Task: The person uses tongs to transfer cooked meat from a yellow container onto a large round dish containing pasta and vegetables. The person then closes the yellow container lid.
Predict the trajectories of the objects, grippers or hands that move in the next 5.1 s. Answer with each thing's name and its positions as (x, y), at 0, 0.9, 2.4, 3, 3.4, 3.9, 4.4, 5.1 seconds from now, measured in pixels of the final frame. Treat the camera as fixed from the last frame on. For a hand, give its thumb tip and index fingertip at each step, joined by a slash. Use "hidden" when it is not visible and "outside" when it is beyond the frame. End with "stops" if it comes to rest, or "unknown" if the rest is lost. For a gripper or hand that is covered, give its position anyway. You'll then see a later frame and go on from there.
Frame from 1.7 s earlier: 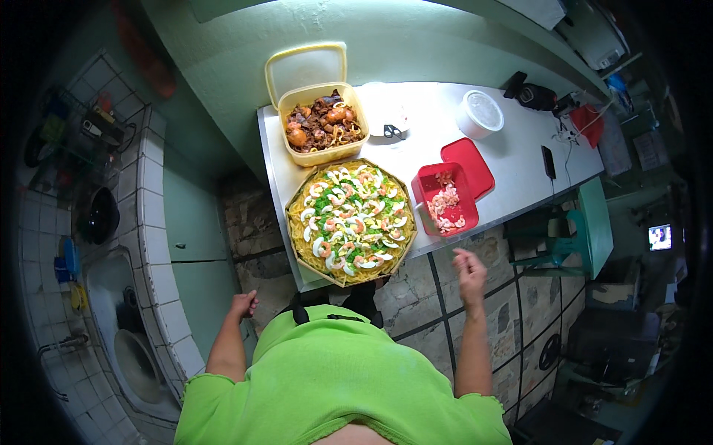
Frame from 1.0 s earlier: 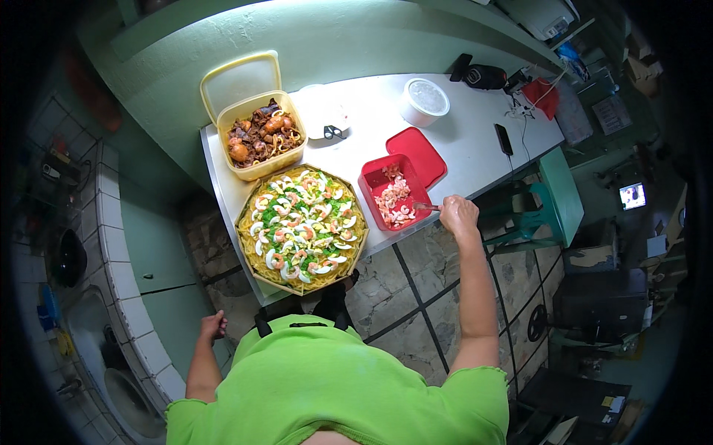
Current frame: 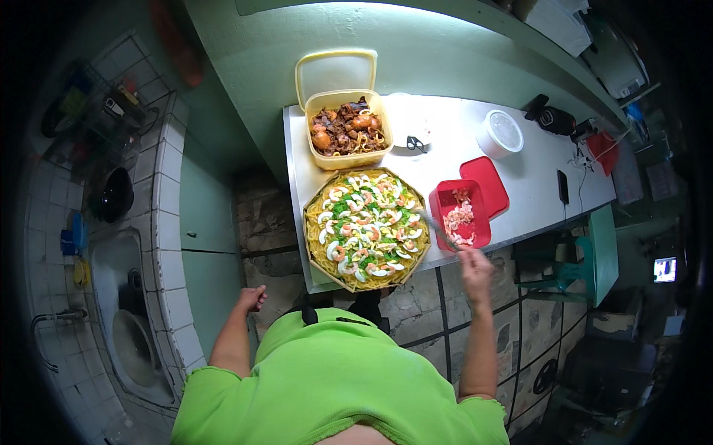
metal tongs: (441, 233) (363, 236) (386, 219) (483, 230) (476, 227) (485, 219) (414, 260) (394, 257)
right hand: (463, 251)/(462, 245) (384, 248)/(386, 243) (413, 233)/(413, 230) (493, 243)/(495, 247) (485, 239)/(488, 242) (499, 239)/(501, 237) (438, 277)/(436, 274) (417, 274)/(415, 273)

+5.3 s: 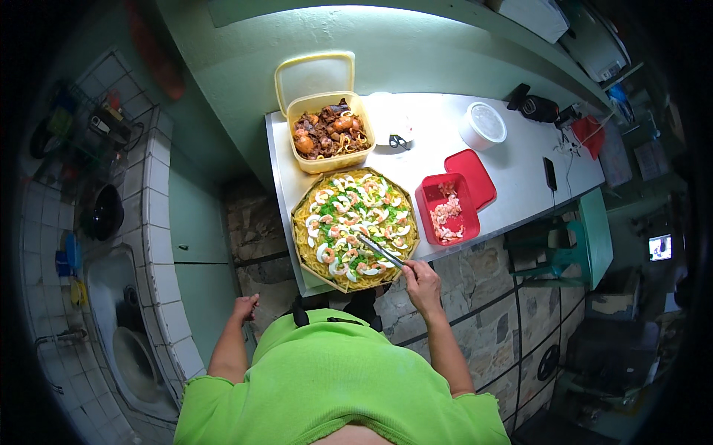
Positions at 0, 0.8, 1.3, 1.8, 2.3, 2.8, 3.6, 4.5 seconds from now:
metal tongs: (382, 251) (401, 237) (517, 178) (499, 174) (420, 250) (427, 174) (361, 142) (389, 161)
red plastic lid with colorful label: (471, 178) (471, 178) (471, 178) (464, 180) (460, 207) stops
left hand: (258, 294)/(257, 305) (258, 293)/(258, 304) (261, 291)/(262, 301) (278, 346)/(282, 355) (288, 326)/(291, 336) (291, 322)/(293, 330) (235, 295)/(237, 304) (239, 279)/(239, 288)
right hand: (406, 266)/(407, 264) (424, 254)/(424, 251) (505, 192)/(503, 200) (491, 189)/(494, 193) (446, 246)/(442, 235) (440, 196)/(442, 196) (375, 147)/(382, 150) (392, 183)/(396, 182)

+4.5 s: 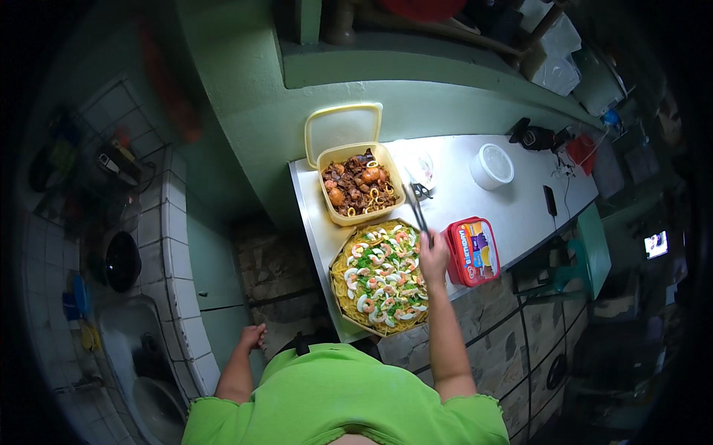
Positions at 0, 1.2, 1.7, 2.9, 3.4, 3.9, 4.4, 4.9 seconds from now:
metal tongs: (418, 212) (421, 264) (401, 183) (378, 205) (372, 197) (394, 285) (388, 281) (373, 182)
right hand: (423, 234)/(424, 232) (429, 280)/(432, 277) (412, 200)/(416, 198) (397, 212)/(400, 211) (391, 195)/(394, 194) (421, 286)/(416, 278) (405, 288)/(402, 281) (390, 192)/(393, 192)

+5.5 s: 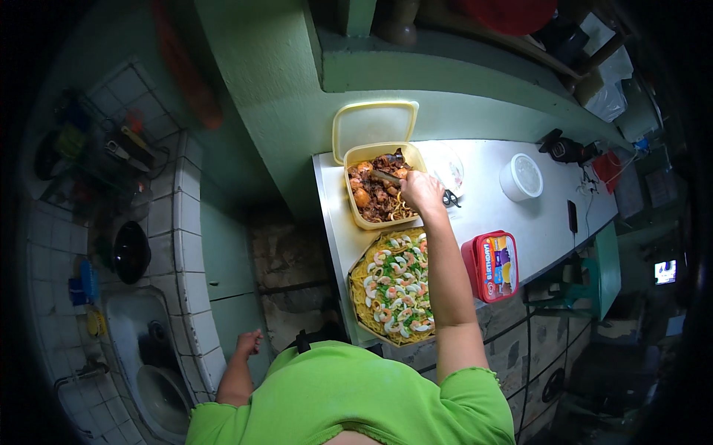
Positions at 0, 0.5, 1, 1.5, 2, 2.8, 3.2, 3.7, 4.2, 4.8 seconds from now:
metal tongs: (389, 179) (399, 160) (403, 162) (408, 178) (420, 155) (433, 172) (433, 188) (429, 198) (469, 293) (439, 213)
left hand: (259, 329)/(262, 337) (265, 320)/(266, 329) (264, 331)/(266, 339) (264, 326)/(265, 334) (261, 326)/(263, 334) (265, 327)/(267, 336) (280, 308)/(280, 317) (263, 341)/(265, 349) (279, 311)/(278, 319) (269, 327)/(270, 335)
right hand: (402, 181)/(408, 183) (405, 173)/(407, 169) (412, 172)/(414, 174) (424, 182)/(430, 182) (434, 162)/(435, 163) (452, 179)/(454, 181) (449, 199)/(452, 201) (441, 209)/(446, 209) (474, 305)/(480, 306) (460, 225)/(462, 221)

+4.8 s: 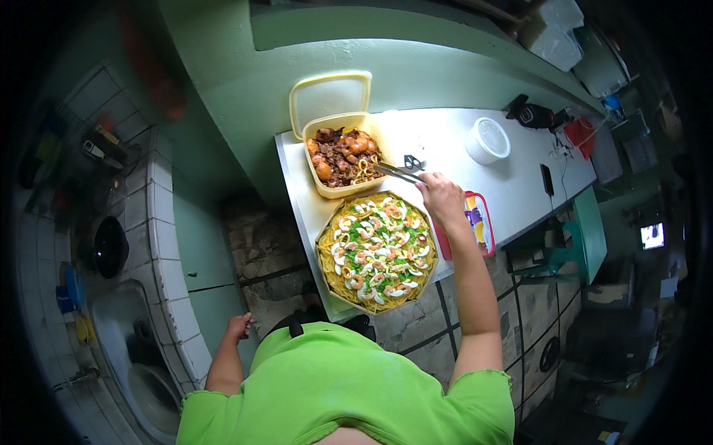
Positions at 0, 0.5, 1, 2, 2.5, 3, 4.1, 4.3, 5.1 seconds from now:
metal tongs: (400, 174) (387, 159) (388, 161) (410, 299) (404, 177) (394, 157) (438, 280) (433, 280) (431, 294)
left hand: (250, 313)/(252, 322) (247, 318)/(250, 326) (251, 309)/(253, 318) (256, 305)/(257, 314) (261, 308)/(262, 317) (252, 314)/(255, 322) (265, 298)/(264, 307) (261, 306)/(261, 315) (260, 304)/(259, 313)
right hand: (422, 183)/(424, 180) (402, 163)/(408, 165) (405, 166)/(409, 168) (435, 309)/(434, 305) (419, 184)/(422, 186) (415, 163)/(417, 164) (452, 301)/(454, 295) (447, 301)/(450, 294) (449, 310)/(451, 304)

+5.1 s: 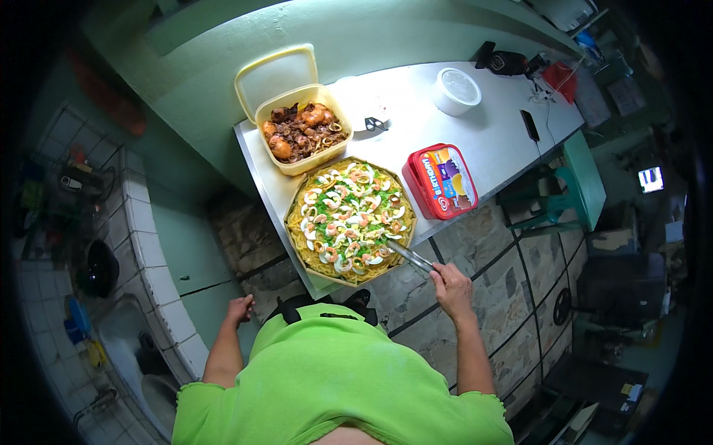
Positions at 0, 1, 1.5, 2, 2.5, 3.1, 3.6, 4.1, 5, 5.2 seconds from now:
metal tongs: (412, 257) (390, 264) (362, 177) (341, 139) (358, 143) (381, 176) (309, 132) (312, 119) (325, 125) (329, 139)
right hand: (434, 271)/(436, 265) (410, 270)/(408, 260) (391, 194)/(392, 190) (356, 140)/(361, 139) (387, 155)/(389, 155) (403, 196)/(402, 192) (323, 133)/(332, 134) (326, 126)/(335, 126) (343, 123)/(349, 123) (343, 137)/(341, 138)

